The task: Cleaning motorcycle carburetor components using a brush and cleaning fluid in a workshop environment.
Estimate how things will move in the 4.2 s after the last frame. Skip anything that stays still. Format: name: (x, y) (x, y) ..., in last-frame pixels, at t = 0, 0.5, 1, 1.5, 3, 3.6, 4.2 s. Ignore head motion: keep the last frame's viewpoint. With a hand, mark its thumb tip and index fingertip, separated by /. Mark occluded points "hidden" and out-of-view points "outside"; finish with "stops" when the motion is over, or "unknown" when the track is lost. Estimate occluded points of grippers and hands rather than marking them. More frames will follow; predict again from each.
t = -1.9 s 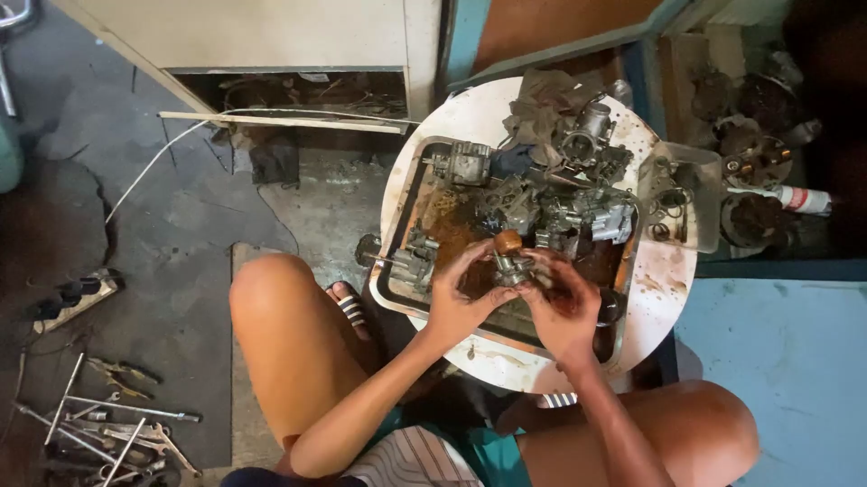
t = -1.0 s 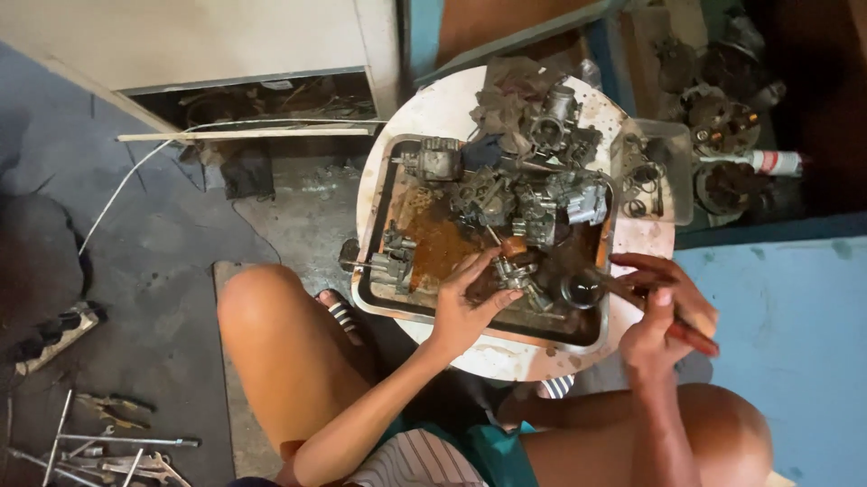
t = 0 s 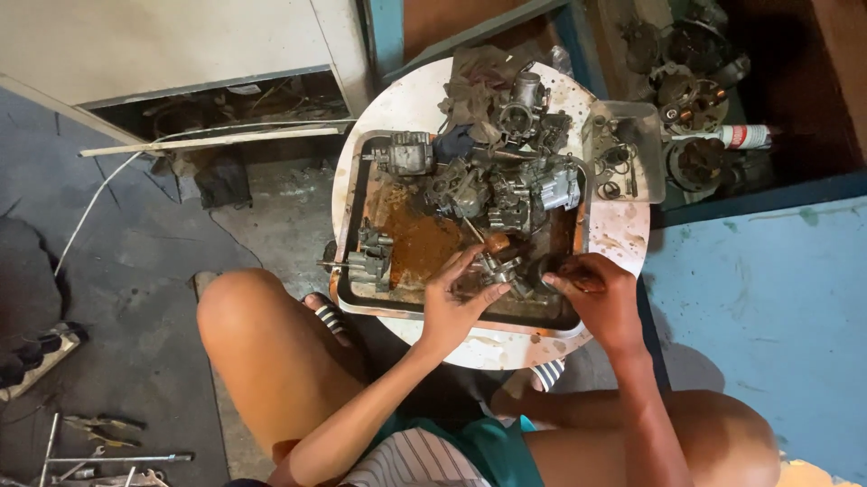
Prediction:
paintbrush with orange-red handle: (583, 280) (595, 271) (583, 266) (527, 266) (510, 274) (542, 258) (516, 258)
small metal carburetor part with orange cap: (496, 261) (487, 259) (480, 271) (458, 273) (441, 267) (444, 269) (433, 270)
left hand: (505, 285)/(485, 246) (498, 285)/(475, 245) (472, 261)/(476, 251) (456, 254)/(463, 256) (445, 259)/(443, 260) (464, 268)/(453, 262) (458, 276)/(445, 267)
right hand: (547, 277)/(568, 268) (571, 260)/(586, 274) (584, 260)/(589, 263) (506, 268)/(527, 265) (499, 271)/(512, 271) (520, 249)/(544, 245) (509, 250)/(521, 246)

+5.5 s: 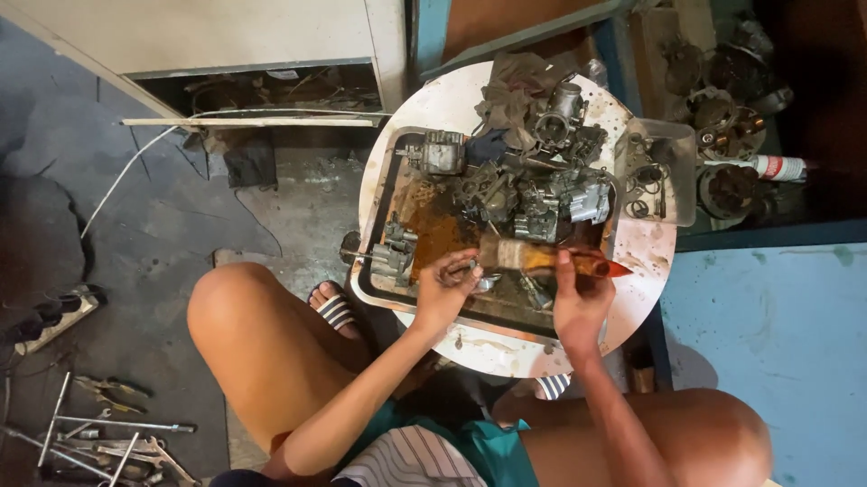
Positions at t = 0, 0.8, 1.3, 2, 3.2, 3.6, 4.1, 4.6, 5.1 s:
paintbrush with orange-red handle: (553, 260) (537, 260) (546, 248) (546, 229) (546, 245) (560, 241) (552, 246) (552, 243) (561, 241)
small metal carburetor part with orange cap: (467, 273) (465, 257) (466, 251) (459, 202) (458, 223) (457, 228) (467, 237) (472, 240) (474, 242)
left hand: (482, 269)/(476, 252) (464, 253)/(462, 243) (457, 245)/(451, 246) (465, 190)/(459, 191) (458, 216)/(457, 218) (464, 233)/(454, 222) (478, 249)/(466, 232) (487, 253)/(474, 231) (489, 256)/(475, 232)
right hand: (551, 253)/(561, 252) (529, 252)/(550, 249) (545, 243)/(559, 242) (560, 226)/(575, 228) (537, 242)/(551, 251) (572, 240)/(577, 242) (540, 241)/(555, 246) (543, 231)/(559, 237) (552, 233)/(564, 239)

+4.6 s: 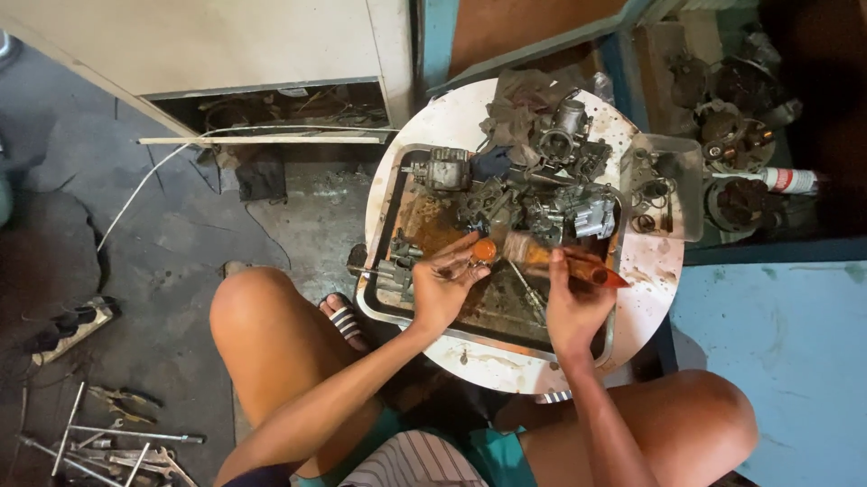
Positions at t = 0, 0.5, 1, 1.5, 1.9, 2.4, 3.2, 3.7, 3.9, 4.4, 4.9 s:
paintbrush with orange-red handle: (558, 261) (567, 259) (555, 267) (566, 254) (568, 268) (570, 262) (576, 263) (577, 268) (573, 264) (563, 276) (554, 284)
left hand: (493, 270)/(480, 248) (495, 273)/(481, 249) (496, 270)/(482, 248) (491, 269)/(476, 249) (480, 272)/(468, 257) (478, 270)/(465, 259) (487, 279)/(480, 271) (484, 262)/(471, 252) (470, 250)/(468, 246) (462, 248)/(468, 259) (466, 244)/(470, 256)
right hand: (549, 248)/(565, 255) (558, 251)/(570, 257) (540, 259)/(559, 268) (560, 248)/(564, 258) (555, 256)/(570, 259) (566, 254)/(576, 258) (571, 251)/(571, 271) (578, 260)/(611, 279) (566, 257)/(580, 257) (548, 268)/(575, 272) (530, 274)/(550, 278)

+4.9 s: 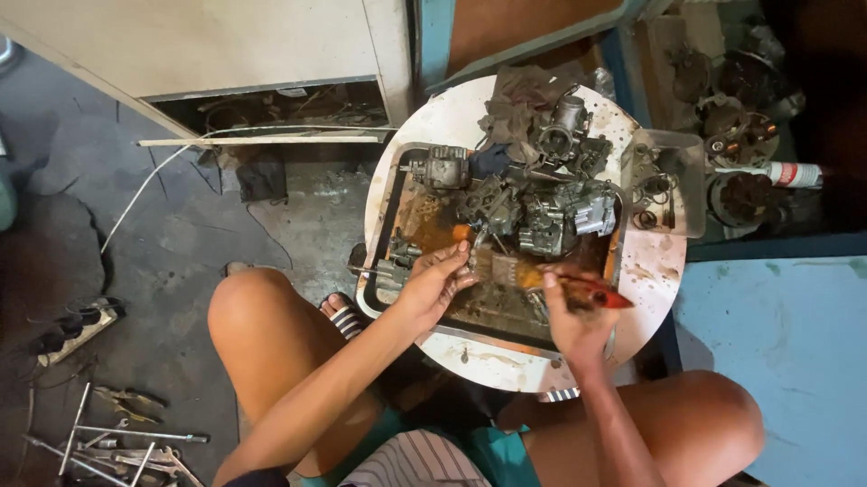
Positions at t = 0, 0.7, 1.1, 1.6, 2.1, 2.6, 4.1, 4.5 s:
paintbrush with orange-red handle: (553, 281) (575, 270) (638, 304) (617, 305) (635, 304) (556, 279) (551, 286) (560, 275)
small metal carburetor part with orange cap: (469, 252) (477, 250) (479, 255) (485, 259) (482, 261) (480, 271) stops
left hand: (464, 243)/(468, 255) (470, 251)/(481, 255) (470, 249)/(481, 254) (472, 257)/(479, 256) (467, 259)/(475, 245) (476, 260)/(480, 269) (452, 249)/(489, 273) (456, 249)/(491, 276)
right hand: (529, 272)/(549, 276) (563, 264)/(578, 266) (621, 288)/(624, 310) (600, 291)/(613, 310) (626, 291)/(626, 305) (538, 269)/(562, 271) (527, 278)/(541, 282) (549, 268)/(562, 271)

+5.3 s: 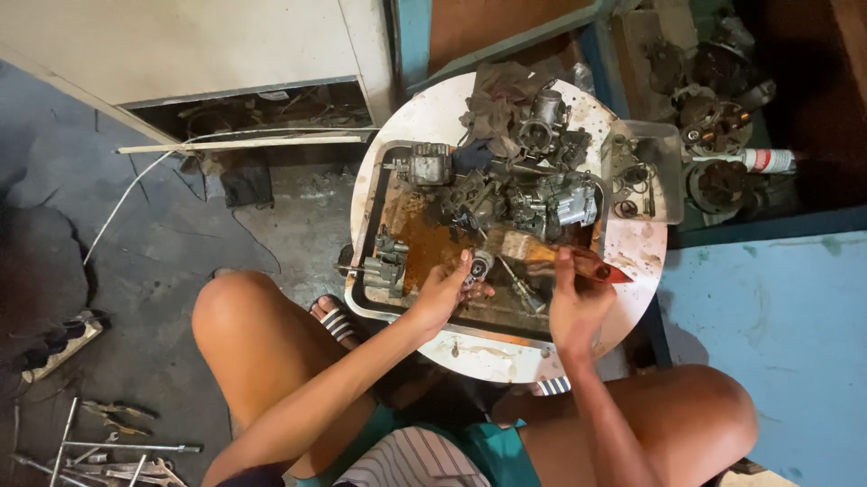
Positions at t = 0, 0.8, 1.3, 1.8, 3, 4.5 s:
paintbrush with orange-red handle: (555, 257) (536, 267) (548, 264) (543, 271) (533, 270) (526, 273)
small metal carburetor part with orange cap: (475, 266) (464, 266) (458, 269) (460, 265) (452, 260) (448, 258)
left hand: (468, 250)/(485, 276) (476, 279)/(465, 261) (486, 287)/(468, 264) (485, 278)/(466, 267) (463, 257)/(450, 252) (457, 255)/(447, 247)
right hand: (555, 249)/(559, 256) (525, 257)/(539, 263) (539, 259)/(551, 263) (533, 269)/(546, 274) (516, 263)/(530, 270) (515, 265)/(528, 278)

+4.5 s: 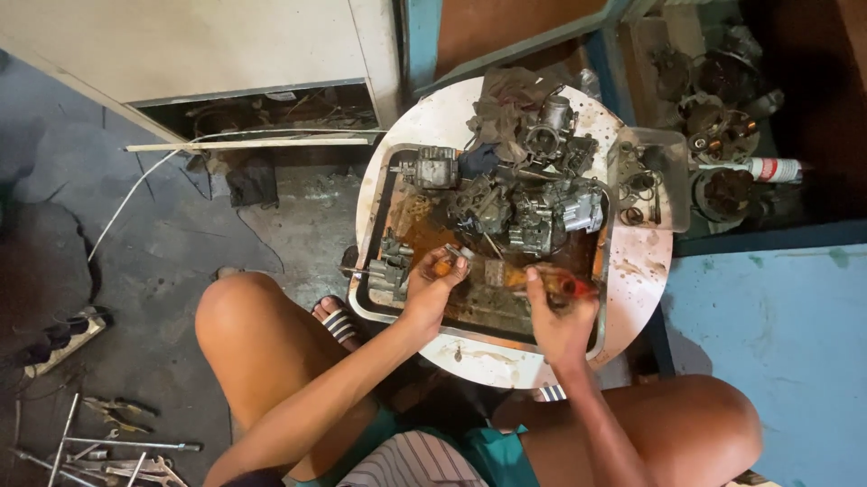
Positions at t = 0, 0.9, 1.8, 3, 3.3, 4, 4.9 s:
paintbrush with orange-red handle: (531, 279) (541, 279) (541, 283) (570, 264) (575, 265) (566, 268) (545, 287)
small metal carburetor part with orange cap: (452, 262) (462, 267) (467, 265) (480, 276) (483, 279) (481, 279) (475, 283)
left hand: (462, 259)/(452, 251) (462, 254)/(460, 244) (457, 254)/(460, 253) (482, 290)/(487, 288) (478, 290)/(488, 294) (480, 287)/(491, 287) (489, 289)/(474, 261)
right hand: (520, 270)/(534, 284) (520, 279)/(535, 283) (526, 282)/(530, 277) (567, 260)/(577, 265) (575, 256)/(582, 261) (561, 261)/(572, 266) (526, 285)/(543, 289)

